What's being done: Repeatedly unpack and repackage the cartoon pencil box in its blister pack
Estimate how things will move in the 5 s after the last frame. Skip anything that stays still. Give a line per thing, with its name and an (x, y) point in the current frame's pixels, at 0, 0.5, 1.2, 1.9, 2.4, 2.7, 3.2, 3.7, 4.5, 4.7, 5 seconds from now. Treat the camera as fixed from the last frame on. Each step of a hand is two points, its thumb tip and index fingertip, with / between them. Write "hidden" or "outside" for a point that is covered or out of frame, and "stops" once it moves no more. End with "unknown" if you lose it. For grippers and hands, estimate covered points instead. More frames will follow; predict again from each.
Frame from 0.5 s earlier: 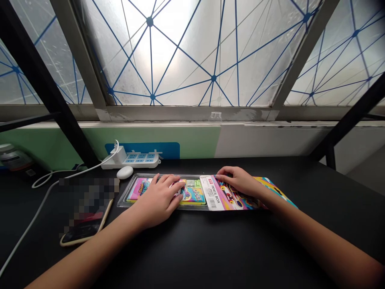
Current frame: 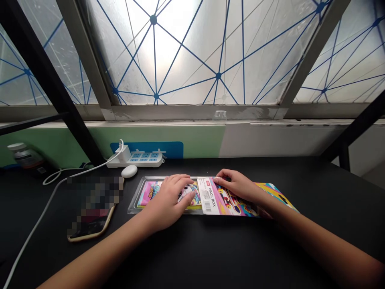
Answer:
colorful printed backing card: (245, 198) (251, 205) (193, 203) (198, 203) (197, 202) (197, 202) (196, 195) (202, 207) (196, 207) (196, 208) (197, 203)
clear plastic blister tray: (176, 195) (189, 200) (184, 202) hidden hidden hidden (194, 180) (197, 195) (193, 196) (194, 195) (194, 192)
green cartoon pencil box: (176, 195) (185, 199) hidden hidden hidden hidden (193, 178) (195, 193) (190, 193) stops
left hand: (191, 191)/(194, 184) (164, 162)/(171, 169) (163, 163)/(167, 167) (159, 162)/(169, 166) (167, 168)/(172, 174) (183, 186)/(180, 180) (189, 189)/(180, 183) (181, 194)/(182, 199) (190, 208)/(186, 179) (189, 209)/(185, 180) (187, 206)/(190, 176)
right hand: (212, 179)/(216, 184) (225, 194)/(219, 178) (163, 190)/(171, 178) (201, 193)/(203, 182) (189, 193)/(192, 182) (190, 192)/(195, 181) (195, 190)/(200, 180) (204, 201)/(201, 202) (198, 215)/(186, 195) (203, 210)/(197, 180) (208, 198)/(206, 172)

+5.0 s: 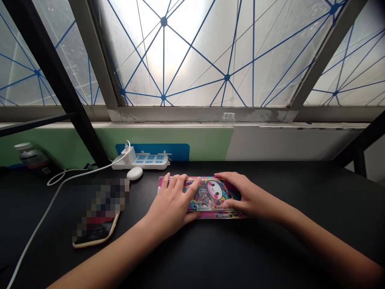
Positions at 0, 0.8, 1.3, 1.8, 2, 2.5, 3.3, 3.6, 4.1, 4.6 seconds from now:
colorful printed backing card: (208, 209) (200, 191) (202, 196) (200, 196) (201, 197) (207, 200) (214, 201) (224, 198) (242, 200) (253, 200)
clear plastic blister tray: (205, 197) (202, 206) hidden hidden hidden hidden hidden hidden (195, 202) (195, 198)
green cartoon pencil box: (202, 195) (204, 207) hidden hidden hidden hidden hidden hidden (193, 202) (193, 197)
left hand: (197, 211)/(200, 179) (198, 210)/(195, 196) (208, 218)/(194, 180) (206, 219)/(193, 181) (204, 220)/(193, 182) (204, 228)/(196, 183) (204, 228)/(195, 183) (204, 227)/(195, 182) (206, 227)/(196, 182) (190, 197)/(189, 182)
right hand: (221, 204)/(216, 176) (216, 205)/(210, 198) (209, 228)/(197, 197) (220, 242)/(202, 197) (226, 242)/(208, 200) (204, 245)/(193, 198) (231, 239)/(211, 201) (220, 231)/(207, 197) (234, 227)/(219, 198) (215, 224)/(203, 193)

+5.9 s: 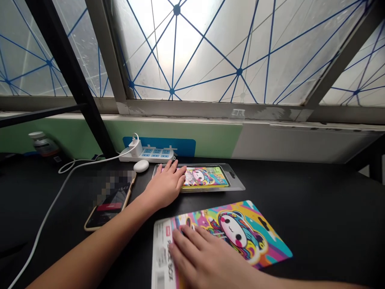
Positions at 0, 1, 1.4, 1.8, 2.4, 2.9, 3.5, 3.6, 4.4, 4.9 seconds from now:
colorful printed backing card: (220, 243) (206, 216) (206, 216) (207, 217) (206, 215) stops
green cartoon pencil box: (196, 177) (196, 180) (196, 180) (196, 180) (196, 180) (195, 180) (194, 176) (194, 177) (199, 230) (202, 224)
left hand: (185, 176)/(186, 167) (183, 180)/(186, 170) (183, 180)/(186, 170) (183, 180)/(186, 171) (182, 178)/(185, 169) (183, 179)/(185, 169) (183, 176)/(182, 159) (182, 178)/(180, 160) (162, 242)/(152, 199) (162, 242)/(154, 196)
right hand: (176, 277)/(168, 242) (170, 247)/(163, 215) (169, 248)/(162, 215) (169, 249)/(163, 215) (172, 233)/(172, 225) (207, 182)/(208, 172) (209, 185)/(210, 170) (210, 184)/(210, 169) (235, 244)/(228, 229) (238, 239)/(229, 213)

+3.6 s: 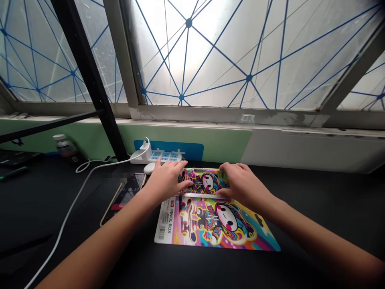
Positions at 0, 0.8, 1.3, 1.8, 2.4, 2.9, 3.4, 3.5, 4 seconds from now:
green cartoon pencil box: (203, 181) (208, 234) (211, 229) (217, 230) (217, 225) (215, 227) (211, 223) stops
left hand: (191, 182)/(189, 164) (172, 244)/(162, 201) (172, 244)/(164, 199) (175, 247)/(164, 199) (176, 235)/(173, 211) (173, 231)/(173, 217) (173, 239)/(169, 202) (173, 241)/(168, 202) (171, 236)/(169, 200)
right hand: (219, 189)/(219, 174) (245, 252)/(238, 235) (248, 246)/(239, 220) (254, 202)/(244, 204) (250, 241)/(243, 212) (245, 212)/(242, 210) (235, 212)/(230, 207) (226, 213)/(222, 208) (212, 207)/(212, 209)

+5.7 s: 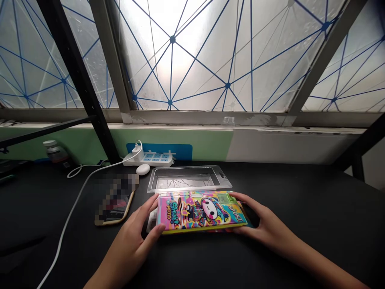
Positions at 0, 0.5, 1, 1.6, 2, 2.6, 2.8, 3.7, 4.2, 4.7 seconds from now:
colorful printed backing card: (199, 205) (199, 205) (199, 205) (199, 205) (202, 205) (205, 211) (205, 213) (232, 203) (246, 196) (252, 192)
clear plastic blister tray: (188, 178) (188, 178) (188, 178) (188, 178) (190, 178) (184, 179) (182, 178) (179, 181) (178, 184) (179, 186)
green cartoon pencil box: (203, 214) (186, 169) (188, 176) (191, 178) (187, 178) (181, 180) (180, 178) (177, 181) (177, 184) (178, 185)
left hand: (159, 221)/(157, 194) (170, 176)/(168, 160) (168, 183)/(167, 169) (177, 180)/(173, 169) (195, 180)/(193, 172) (189, 190)/(185, 173) (187, 187)/(184, 172) (183, 180)/(183, 180) (185, 186)/(184, 182) (185, 186)/(186, 179)
right hand: (234, 227)/(230, 194) (213, 181)/(211, 164) (214, 184)/(211, 168) (215, 185)/(209, 177) (207, 237)/(193, 224) (206, 232)/(200, 215) (203, 217)/(201, 204) (224, 183)/(234, 192) (221, 179)/(221, 179) (228, 176)/(231, 180)

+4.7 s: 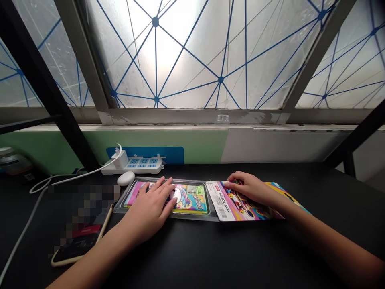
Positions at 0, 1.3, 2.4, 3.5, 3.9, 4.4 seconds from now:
colorful printed backing card: (254, 201) (249, 206) (208, 207) (202, 207) (199, 206) (200, 222)
clear plastic blister tray: (167, 199) (185, 208) (191, 214) (195, 201) (197, 196) (194, 206)
green cartoon pencil box: (167, 197) (184, 207) hidden hidden (196, 196) (192, 202)
left hand: (175, 199)/(176, 189) (161, 176)/(166, 177) (143, 173)/(160, 174) (180, 202)/(178, 178) (171, 199)/(173, 201) (185, 220)/(182, 190)
right hand: (224, 182)/(227, 186) (224, 189)/(229, 190) (175, 202)/(181, 188) (213, 193)/(225, 186) (218, 203)/(222, 206) (225, 221)/(201, 201)

